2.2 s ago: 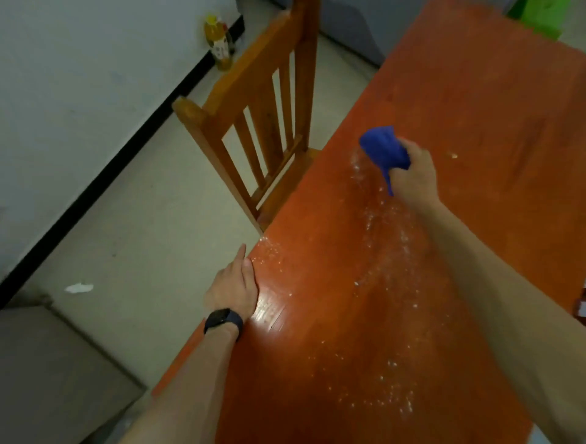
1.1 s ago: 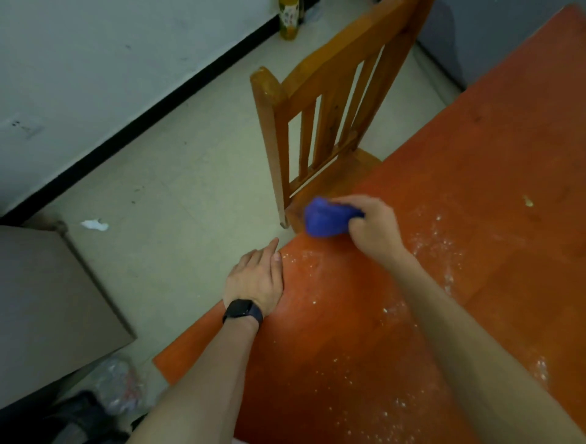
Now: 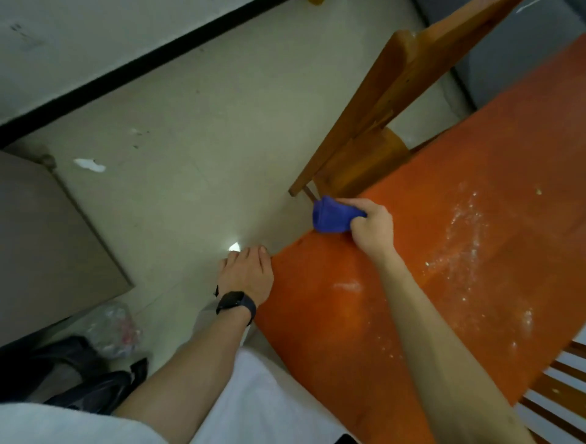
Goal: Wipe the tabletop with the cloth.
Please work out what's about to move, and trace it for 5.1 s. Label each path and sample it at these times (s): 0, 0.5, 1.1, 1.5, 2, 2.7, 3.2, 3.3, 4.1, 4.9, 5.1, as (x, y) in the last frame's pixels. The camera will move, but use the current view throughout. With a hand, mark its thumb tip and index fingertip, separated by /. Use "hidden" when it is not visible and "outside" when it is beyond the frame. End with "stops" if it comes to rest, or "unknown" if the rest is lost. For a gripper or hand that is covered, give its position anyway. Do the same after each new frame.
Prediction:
blue cloth: (333, 215) (302, 258) (325, 271) (365, 282) (389, 333) (527, 150) (453, 263) (478, 216) (529, 197) (511, 216) (467, 257)
left hand: (261, 249)/(262, 255) (259, 252)/(260, 263) (258, 256)/(259, 258) (264, 248)/(263, 248) (324, 237)/(311, 213) (406, 221)/(411, 192) stops
right hand: (355, 224)/(336, 203) (329, 259)/(304, 243) (346, 279)/(330, 258) (389, 275)/(361, 263) (412, 330)/(387, 321) (529, 174)/(536, 149) (472, 259)/(448, 251) (495, 223)/(480, 205) (525, 220)/(538, 197) (512, 245)/(518, 218) (491, 265)/(474, 248)

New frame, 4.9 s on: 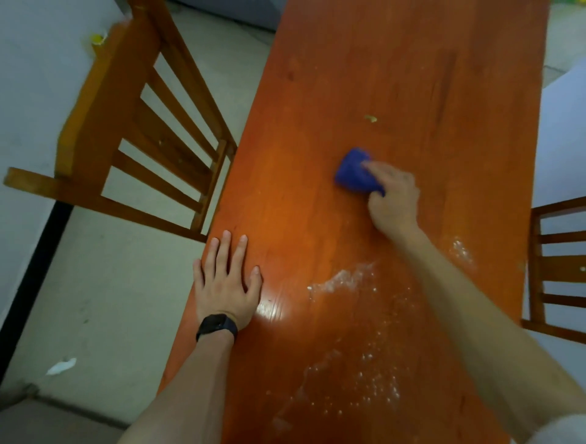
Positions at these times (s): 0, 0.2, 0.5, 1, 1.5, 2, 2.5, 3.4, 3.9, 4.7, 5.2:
blue cloth: (356, 173) (334, 257) (368, 192) (323, 214) (354, 237) (372, 261) (449, 230) (401, 294) (417, 254) (414, 173) (366, 269)
left hand: (254, 269)/(239, 238) (255, 268)/(240, 238) (255, 267)/(240, 236) (254, 267)/(239, 237) (253, 268)/(237, 238) (256, 271)/(242, 240) (324, 262)/(309, 235) (322, 259)/(307, 234) stops
right hand: (378, 200)/(365, 167) (365, 245)/(333, 243) (394, 218)/(381, 177) (347, 241)/(329, 208) (377, 256)/(361, 225) (400, 281)/(380, 249) (472, 248)/(460, 219) (415, 307)/(408, 279) (416, 273)/(424, 242) (432, 190)/(426, 159) (385, 262)/(353, 248)

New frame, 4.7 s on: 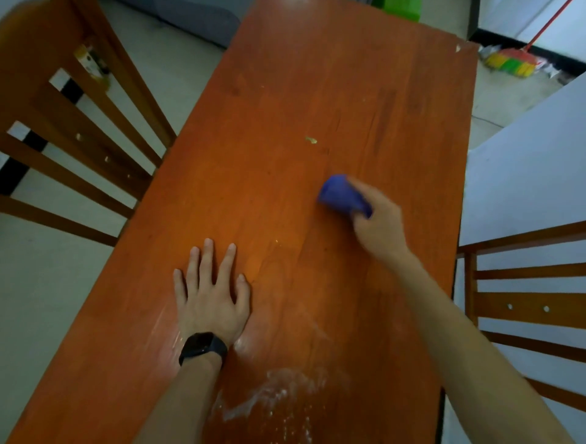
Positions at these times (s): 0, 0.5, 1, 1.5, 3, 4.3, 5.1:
blue cloth: (342, 196) (282, 291) (272, 375) (287, 409) outside (202, 354) outside
left hand: (240, 276)/(228, 248) (238, 275)/(227, 246) (233, 277)/(226, 247) (232, 280)/(225, 251) outside/(89, 423) outside/(78, 426) outside/(78, 430)
right hand: (359, 214)/(354, 183) (302, 285)/(270, 268) (293, 375)/(264, 359) (313, 418)/(291, 387) outside/(256, 436) (212, 386)/(217, 337) outside

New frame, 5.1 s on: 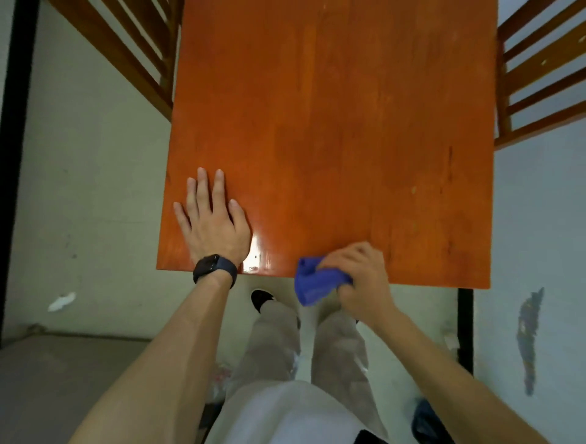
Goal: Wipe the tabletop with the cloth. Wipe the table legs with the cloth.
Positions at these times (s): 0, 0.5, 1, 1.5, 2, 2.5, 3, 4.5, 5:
blue cloth: (317, 280) (347, 289) (409, 214) (443, 240) (463, 223) (354, 211) (178, 202) (393, 349) (399, 288)
left hand: (231, 203)/(214, 173) (253, 210)/(230, 183) (296, 223)/(276, 198) (296, 225)/(274, 200) (299, 224)/(276, 201) (181, 274)/(155, 241) (165, 295)/(141, 256) (394, 350)/(394, 336) (370, 262)/(372, 255)
right hand: (343, 284)/(318, 269) (375, 295)/(345, 276) (438, 235)/(415, 202) (467, 250)/(451, 227) (471, 255)/(476, 222) (352, 247)/(364, 212) (208, 222)/(186, 187) (395, 348)/(393, 328) (401, 294)/(406, 280)

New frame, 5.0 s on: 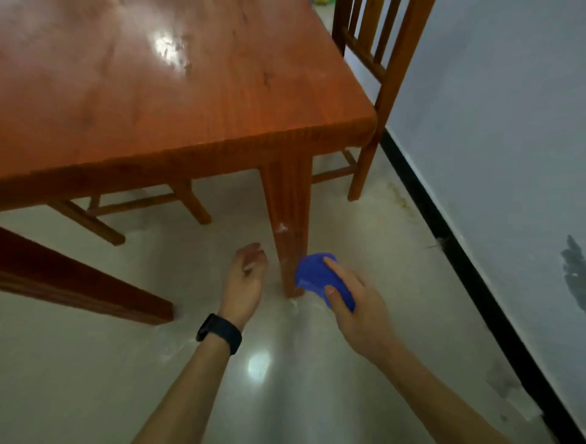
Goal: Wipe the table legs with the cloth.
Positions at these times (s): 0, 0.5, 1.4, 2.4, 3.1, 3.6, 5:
blue cloth: (320, 277) (292, 240) (336, 168) (330, 150) (314, 246) (311, 251) (305, 288)
left hand: (265, 253)/(264, 241) (244, 222)/(268, 212) (282, 205)/(260, 172) (285, 199)/(265, 173) (290, 201)/(260, 175) (290, 225)/(259, 205) (291, 245)/(278, 231)
right hand: (329, 286)/(325, 258) (300, 260)/(288, 237) (349, 157)/(352, 128) (334, 156)/(320, 128) (318, 249)/(307, 232) (318, 252)/(306, 243) (312, 277)/(305, 279)

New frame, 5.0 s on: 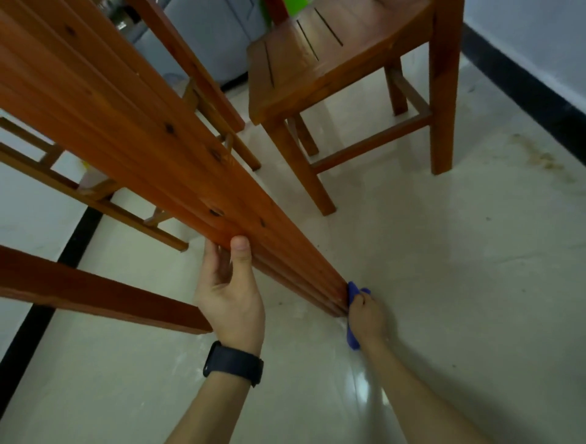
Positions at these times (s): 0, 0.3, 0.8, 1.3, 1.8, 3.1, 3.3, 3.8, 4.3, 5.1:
blue cloth: (353, 309) (351, 319) (340, 322) (316, 279) (280, 282) (6, 87) (17, 50) outside (248, 253) (325, 309)
left hand: (235, 239)/(213, 216) (236, 237)/(216, 215) (222, 243)/(219, 218) (210, 240)/(229, 220) (218, 235)/(234, 228) (151, 207)/(187, 197) (155, 206)/(197, 192) (151, 206)/(179, 190) (170, 216)/(196, 197) (207, 235)/(240, 211)
right hand: (362, 293)/(357, 296) (361, 311)/(357, 311) (357, 301)/(361, 298) (298, 287)/(308, 268) (273, 297)/(279, 278) (34, 129)/outside (90, 127)/outside (22, 105)/outside (248, 265)/(249, 240) (346, 303)/(342, 304)

